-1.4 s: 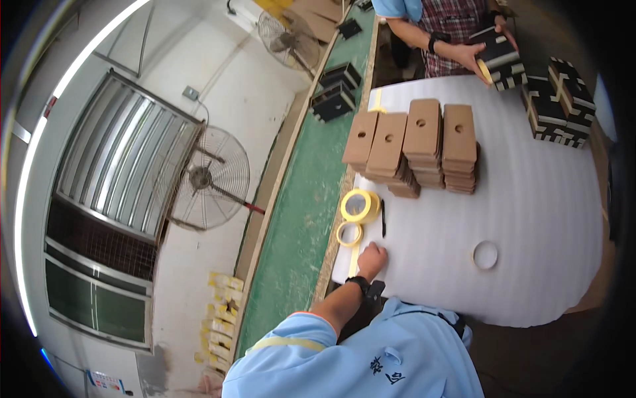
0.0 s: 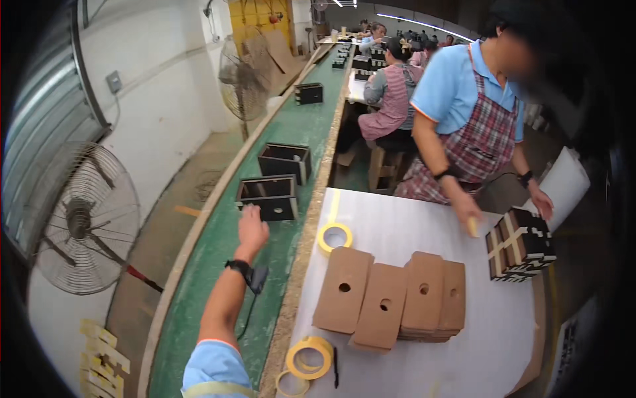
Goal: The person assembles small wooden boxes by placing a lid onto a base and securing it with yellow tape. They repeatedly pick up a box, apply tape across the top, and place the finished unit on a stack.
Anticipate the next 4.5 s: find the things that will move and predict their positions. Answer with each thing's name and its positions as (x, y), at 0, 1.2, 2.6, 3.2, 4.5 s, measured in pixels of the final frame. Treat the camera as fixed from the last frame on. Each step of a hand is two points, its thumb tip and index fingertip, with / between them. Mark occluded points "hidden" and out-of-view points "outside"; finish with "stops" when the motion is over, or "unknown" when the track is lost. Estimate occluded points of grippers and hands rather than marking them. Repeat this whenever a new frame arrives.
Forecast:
thin yellow tape roll: hidden (451, 377) (466, 396) (461, 379) (478, 397)
black wooden box: (267, 198) outside (412, 383) (413, 384) outside
brown lid with a hole: (343, 289) (343, 289) (322, 257) outside (434, 387)
left hand: (263, 224)/(260, 209) outside (329, 272)/(304, 260) outside outside/(421, 397)
right hand: (517, 365)/(520, 343) (445, 388)/(450, 388) outside (448, 389)/(457, 379) outside/(475, 394)

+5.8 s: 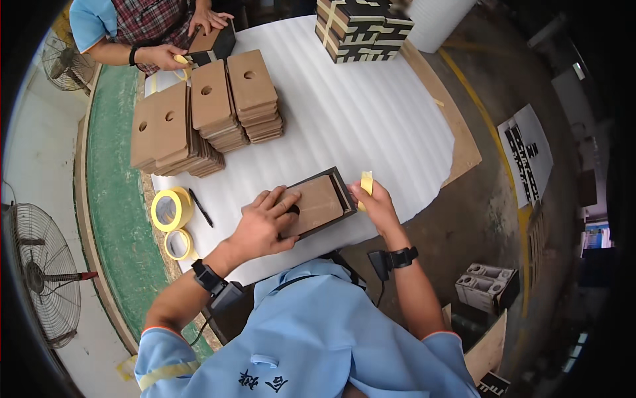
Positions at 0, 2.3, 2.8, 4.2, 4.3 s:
thin yellow tape roll: (366, 188) (379, 194) (371, 188) (349, 193) (349, 194)
black wooden box: (308, 207) (423, 141) stops
brown lid with a hole: (306, 207) (409, 144) stops
left hand: (293, 237)/(291, 215) (243, 222)/(250, 222) (241, 230)/(247, 232) stops
right hand: (354, 189)/(355, 187) (364, 219)/(371, 191) (356, 221)/(371, 182) (345, 210)/(342, 198) (343, 210)/(341, 198)

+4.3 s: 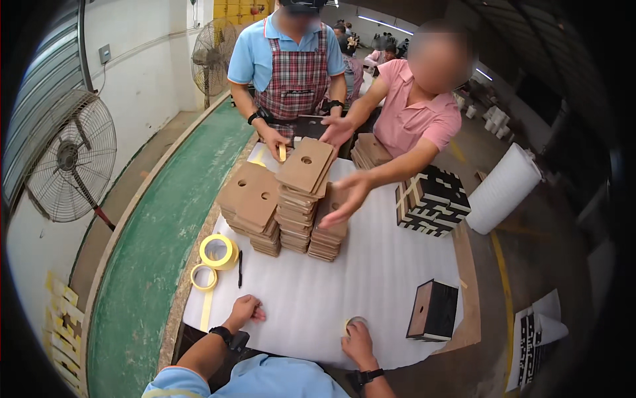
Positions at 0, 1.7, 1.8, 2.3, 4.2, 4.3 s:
stack of brown lids: (329, 232) (339, 218) (341, 222) (353, 259) (222, 176) (219, 175)
left hand: (256, 300)/(261, 305) (336, 228)/(322, 238) (337, 238)/(320, 241) (318, 312)/(311, 263) (199, 173)/(213, 180) (196, 172)/(211, 176)
right hand: (343, 337)/(347, 328) (345, 229)/(335, 229) (348, 240)/(340, 238) (335, 310)/(340, 280) (230, 226)/(234, 219) (271, 231)/(267, 229)

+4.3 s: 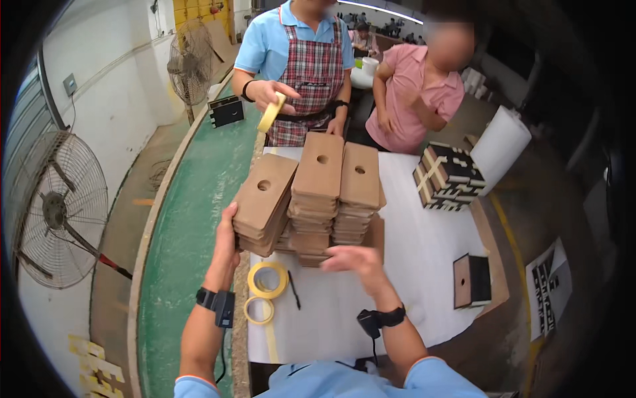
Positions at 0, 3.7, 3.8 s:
stack of brown lids: (263, 202) (283, 177) (283, 177)
left hand: (234, 204)/(245, 202) (327, 344)/(329, 335) (330, 344)/(331, 336)
right hand: (343, 253)/(330, 249) (378, 170)/(375, 167) (389, 172)/(382, 170)

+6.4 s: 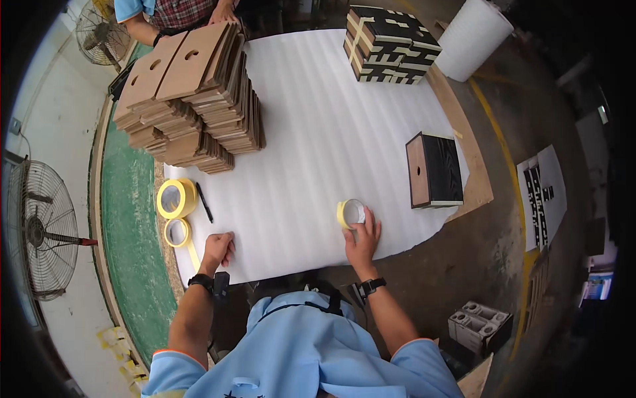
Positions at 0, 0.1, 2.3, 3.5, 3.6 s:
thin yellow tape roll: (351, 213) (356, 203) hidden (403, 216) (388, 217)
black wooden box: hidden hidden (121, 106) (281, 211) (281, 211)
left hand: (230, 233)/(231, 249) (229, 234)/(231, 250) (124, 127)/(124, 121) (233, 145)/(227, 134) (208, 65)/(186, 56)
right hand: (347, 232)/(353, 227) (350, 222)/(357, 219) (351, 213)/(364, 205) (385, 222)/(385, 208) (374, 224)/(373, 212)

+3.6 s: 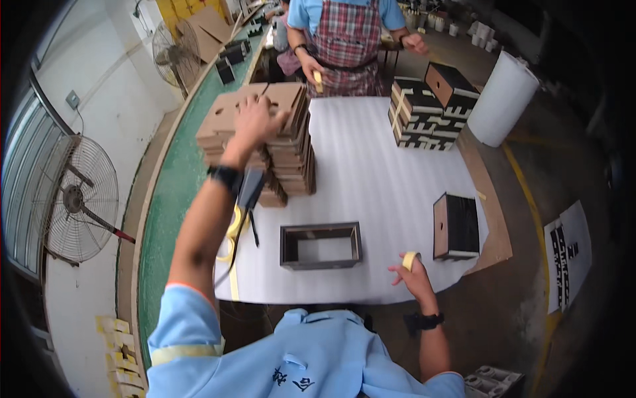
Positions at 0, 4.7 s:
thin yellow tape roll: (410, 262) (345, 278)
brown lid with a hole: (241, 107) (318, 245)
left hand: (283, 117)/(266, 106) (331, 263)/(326, 262)
right hand: (398, 268)/(399, 260) (347, 293)/(355, 263)

